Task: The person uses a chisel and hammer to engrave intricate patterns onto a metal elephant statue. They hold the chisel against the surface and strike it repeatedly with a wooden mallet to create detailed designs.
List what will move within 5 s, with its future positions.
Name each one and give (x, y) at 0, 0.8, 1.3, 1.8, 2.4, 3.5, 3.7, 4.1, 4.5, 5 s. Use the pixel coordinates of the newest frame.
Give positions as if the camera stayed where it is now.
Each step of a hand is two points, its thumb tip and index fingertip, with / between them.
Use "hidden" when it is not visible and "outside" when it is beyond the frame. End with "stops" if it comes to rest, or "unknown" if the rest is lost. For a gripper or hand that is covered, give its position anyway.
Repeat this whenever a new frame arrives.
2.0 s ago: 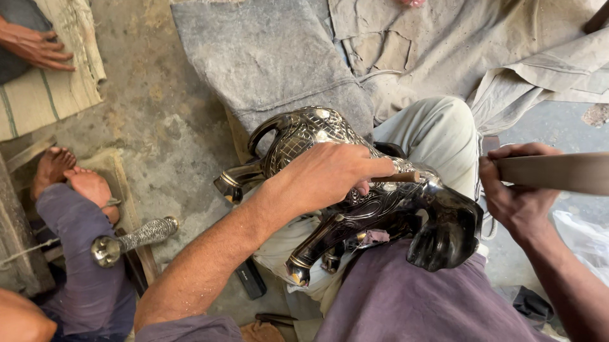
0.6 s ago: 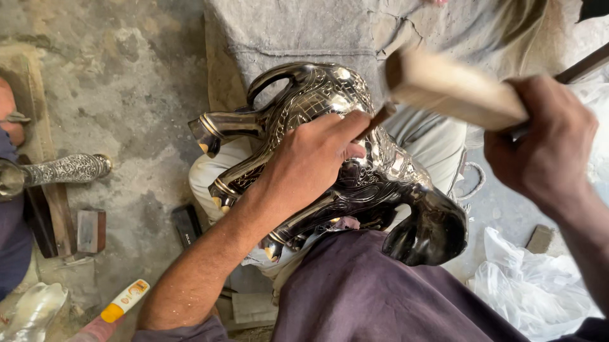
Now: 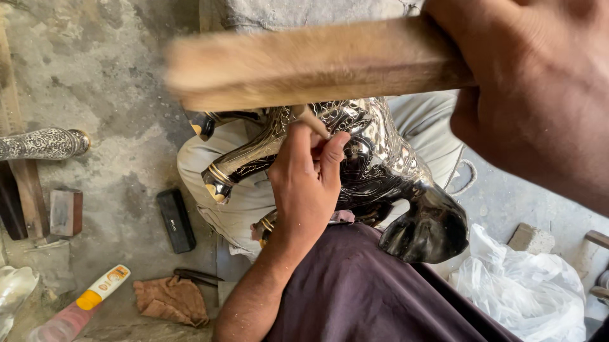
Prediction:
slim metal chisel: (315, 123) (313, 127) (386, 124) (417, 153) (418, 125) (404, 125) (410, 126) (416, 130) (398, 129) (364, 111)
wooden stick mallet: (366, 59) (401, 66) (511, 93) (492, 163) (551, 128) (477, 130) (473, 130) (562, 130) (545, 107) (505, 45)
left hand: (345, 134)/(324, 140) (342, 131)/(321, 133) (363, 134)/(387, 116) (377, 145)/(411, 141) (392, 135)/(418, 117) (388, 149)/(402, 117) (388, 145)/(410, 116) (377, 130)/(413, 119) (359, 134)/(400, 119) (363, 135)/(363, 108)
right hand: (455, 51)/(423, 23) (493, 64)/(461, 32) (521, 117)/(551, 79) (494, 160)/(509, 154) (491, 158)/(491, 155) (492, 156)/(500, 139) (498, 150)/(505, 137) (509, 146)/(534, 131) (502, 134)/(524, 121) (525, 80)/(540, 56)

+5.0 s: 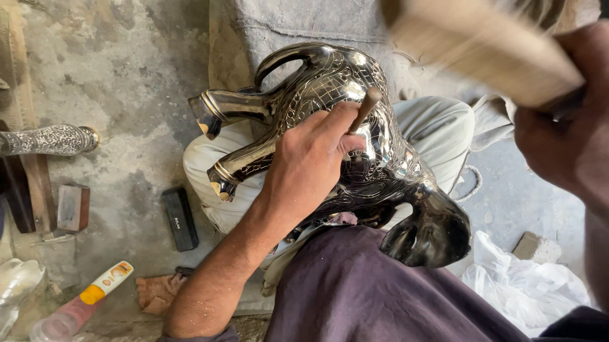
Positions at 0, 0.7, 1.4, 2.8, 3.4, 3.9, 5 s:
slim metal chisel: (363, 112) (309, 120) (311, 120) (395, 154) (399, 128) (404, 133) (398, 138)
wooden stick mallet: (504, 55) (374, 35) (414, 12) (499, 165) (478, 140) (493, 143) (551, 144)
left hand: (361, 137)/(361, 109) (341, 133)/(319, 136) (344, 135)/(322, 138) (380, 151)/(397, 141) (378, 149)/(404, 118) (364, 138)/(408, 123) (372, 142)/(401, 131)
right hand: (523, 90)/(538, 66) (470, 41)/(434, 11) (499, 36)/outside (510, 161)/(521, 164) (501, 149)/(496, 137) (495, 156)/(512, 148) (495, 161)/(510, 143)

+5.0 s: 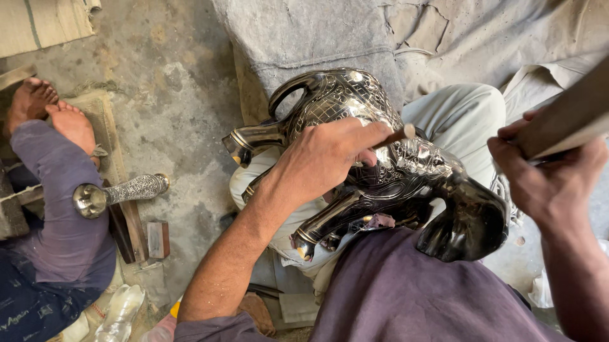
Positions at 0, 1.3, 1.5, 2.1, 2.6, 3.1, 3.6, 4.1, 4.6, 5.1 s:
slim metal chisel: (391, 138) (363, 130) (347, 137) (336, 135) (317, 145) (317, 135) (364, 151) (388, 170) (397, 139) (388, 147)
wooden stick mallet: (569, 116) (474, 96) (530, 32) (434, 62) (402, 64) (378, 44) (474, 76) (505, 181) (515, 139) (513, 137)
left hand: (367, 146)/(391, 131) (349, 146)/(362, 128) (351, 147)/(353, 123) (348, 151)/(333, 137) (342, 151)/(327, 153) (345, 147)/(329, 149) (369, 160)/(369, 144) (369, 161)/(392, 155) (390, 157)/(401, 125) (380, 158)/(391, 137)
right hand: (508, 145)/(522, 123) (513, 105)/(507, 94) (482, 78)/(512, 41) (498, 57)/(486, 41) (475, 62)/(430, 32) (477, 53)/(458, 32) (505, 95)/(508, 58) (517, 154)/(534, 157) (528, 139)/(529, 132) (549, 139)/(546, 130)

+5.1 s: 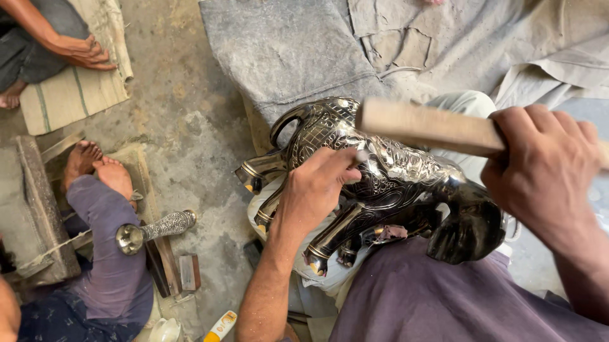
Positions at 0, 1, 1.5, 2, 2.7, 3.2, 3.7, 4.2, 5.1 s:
slim metal chisel: (357, 161) (316, 157) (334, 133) (382, 136) (354, 124) (313, 143) (310, 150) (310, 156) (298, 167)
wooden stick mallet: (476, 135) (421, 62) (427, 69) (466, 129) (458, 46) (377, 78) (352, 75) (363, 88) (290, 119)
left hand: (353, 172)/(357, 152) (343, 156)/(330, 163) (356, 149)/(338, 137) (362, 148)/(381, 126) (346, 146)/(349, 129) (335, 153)/(321, 157) (331, 157)/(318, 163) (329, 157)/(321, 162) (318, 160)/(308, 168)
right hand: (507, 131)/(503, 123) (419, 62)/(386, 46) (471, 63)/(440, 38) (488, 152)/(487, 115) (456, 108)/(471, 73) (428, 83)/(388, 47) (394, 62)/(358, 42) (405, 67)/(372, 54) (310, 82)/(286, 84)

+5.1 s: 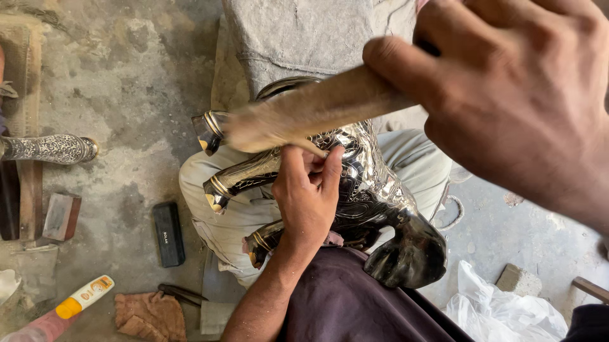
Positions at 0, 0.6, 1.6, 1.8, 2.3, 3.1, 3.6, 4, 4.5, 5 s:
slim metal chisel: (311, 148) (372, 117) (402, 138) (390, 125) (331, 122) (305, 144) (311, 147) (292, 151) (293, 143) (303, 138)
wooden stick mallet: (366, 93) (480, 98) (478, 131) (465, 120) (419, 46) (331, 35) (321, 65) (397, 73) (407, 65) (305, 50)
left hand: (340, 150)/(321, 153) (362, 134)/(361, 126) (379, 146)/(398, 136) (360, 136)/(378, 123) (348, 143)/(333, 138) (332, 150)/(318, 153) (335, 154)/(322, 160) (315, 155)/(305, 153) (325, 148)/(308, 151) (332, 149)/(314, 150)
right hand: (419, 64)/(391, 50) (524, 124)/(505, 81) (493, 156)/(501, 128) (484, 140)/(490, 117) (482, 80)/(467, 33) (412, 52)/(382, 13) (400, 80)/(382, 49) (440, 69)/(421, 37) (409, 55)/(384, 38) (386, 46)/(355, 20)

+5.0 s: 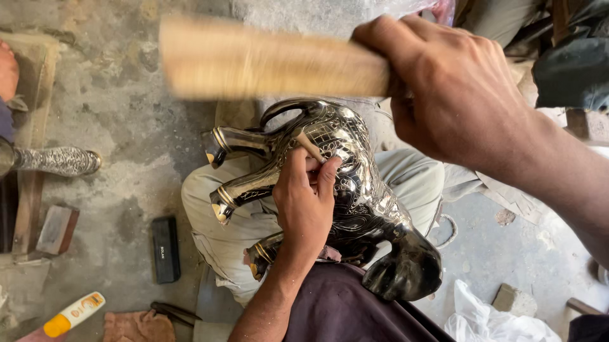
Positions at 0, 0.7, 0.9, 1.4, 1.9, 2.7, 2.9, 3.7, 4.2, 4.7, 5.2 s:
slim metal chisel: (311, 148) (384, 151) (379, 140) (385, 150) (357, 129) (311, 142) (313, 141) (300, 150) (306, 151) (372, 145) (372, 147)
wooden stick mallet: (324, 66) (465, 146) (451, 150) (518, 118) (448, 69) (378, 78) (364, 60) (390, 67) (355, 96) (464, 130) (502, 103)
left hand: (339, 159)/(321, 161) (363, 154)/(380, 149) (375, 164)/(379, 135) (364, 157)/(387, 141) (351, 152)/(350, 130) (338, 151)/(319, 152) (336, 153)/(315, 147) (325, 155)/(310, 157) (330, 152)/(314, 155) (362, 163)/(374, 138) (355, 155)/(371, 142)
right hand: (396, 67)/(370, 44) (477, 168)/(481, 149) (463, 181)/(469, 154) (468, 161)/(495, 141) (455, 115)/(465, 93) (419, 64)/(395, 44) (409, 43)/(398, 37) (438, 63)/(417, 44) (406, 64)/(388, 56) (480, 143)/(482, 122) (474, 135)/(497, 112)

